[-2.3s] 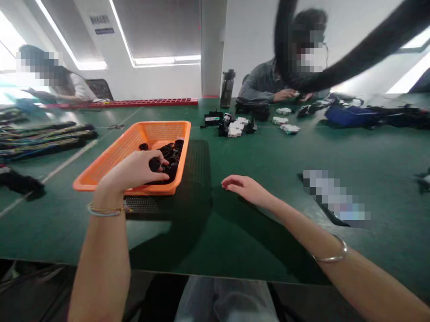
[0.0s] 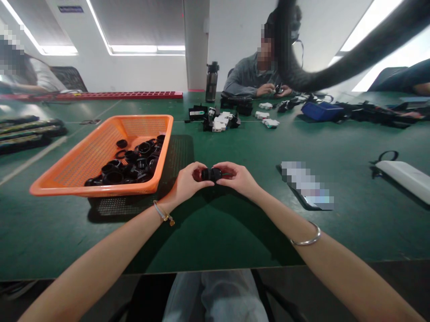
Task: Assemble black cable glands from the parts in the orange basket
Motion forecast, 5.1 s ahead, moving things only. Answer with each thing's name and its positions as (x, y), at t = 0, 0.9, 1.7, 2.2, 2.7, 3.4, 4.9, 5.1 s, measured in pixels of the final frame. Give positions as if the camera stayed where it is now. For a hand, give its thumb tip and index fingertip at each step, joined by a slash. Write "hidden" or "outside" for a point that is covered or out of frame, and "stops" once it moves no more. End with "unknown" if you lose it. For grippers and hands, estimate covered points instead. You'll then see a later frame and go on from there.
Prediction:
left hand: (214, 184)/(207, 172) (214, 182)/(209, 167) (212, 175)/(209, 169) (210, 171)/(208, 167) (213, 173)/(209, 172) (211, 173)/(209, 170) (212, 176)/(209, 169) (212, 176)/(209, 169)

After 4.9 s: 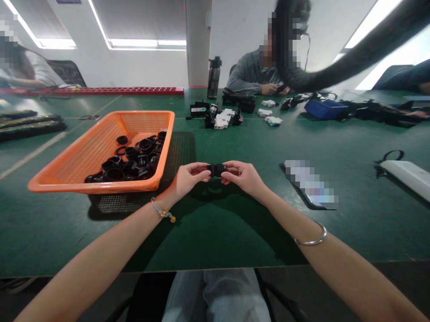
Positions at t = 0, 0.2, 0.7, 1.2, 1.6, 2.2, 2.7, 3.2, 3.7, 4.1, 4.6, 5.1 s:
right hand: (218, 176)/(218, 168) (218, 175)/(218, 170) (219, 173)/(220, 174) (219, 168)/(222, 177) (222, 171)/(220, 161) (222, 176)/(218, 164) (220, 175)/(217, 165) (220, 173)/(218, 168) (220, 176)/(221, 154) (223, 177)/(219, 164) stops

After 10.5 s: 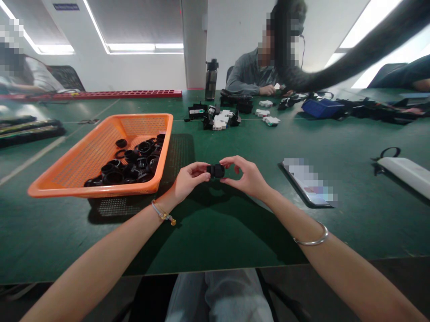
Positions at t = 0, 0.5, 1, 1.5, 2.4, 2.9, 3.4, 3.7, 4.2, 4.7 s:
right hand: (221, 179)/(218, 165) (219, 178)/(218, 167) (217, 176)/(219, 172) (217, 179)/(215, 165) (217, 175)/(213, 174) (214, 181)/(209, 170) (214, 180)/(210, 170) (215, 175)/(211, 176) (215, 172)/(214, 173) (214, 182)/(212, 173)

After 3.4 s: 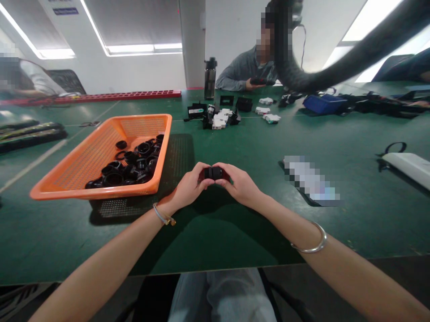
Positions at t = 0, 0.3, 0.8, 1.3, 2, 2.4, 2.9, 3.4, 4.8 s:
right hand: (213, 180)/(210, 170) (215, 175)/(211, 176) (215, 172)/(214, 173) (215, 181)/(212, 173) (215, 172)/(225, 186) (214, 175)/(213, 169) (217, 174)/(212, 175) (217, 172)/(215, 182) (216, 176)/(209, 176)

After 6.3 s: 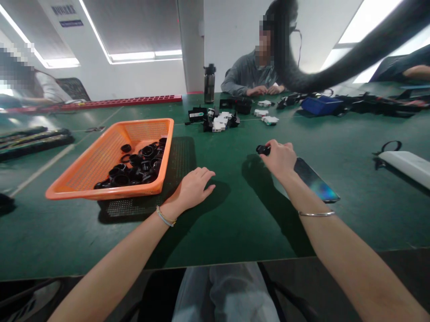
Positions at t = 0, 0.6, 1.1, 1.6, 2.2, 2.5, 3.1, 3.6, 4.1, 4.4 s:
black cable gland body: hidden hidden hidden (130, 161) (149, 164) (172, 161) (210, 175) (209, 170) stops
black cable gland cap nut: hidden hidden hidden hidden (157, 165) (189, 157) (225, 164) (218, 166) stops
left hand: (212, 185)/(214, 178) (211, 182)/(212, 178) (142, 164)/(150, 162) (132, 168)/(134, 160) (158, 170)/(158, 160) (188, 170)/(186, 151) (211, 185)/(213, 168) (213, 177)/(213, 163) (213, 178)/(208, 165) (214, 178)/(208, 166)
right hand: (261, 155)/(264, 148) (262, 153)/(274, 143) (239, 161)/(238, 159) (236, 166)/(236, 164) (236, 167)/(236, 165) (225, 161)/(220, 167) (224, 158)/(223, 161) (213, 171)/(221, 167) (215, 177)/(214, 164) (217, 179)/(214, 164)

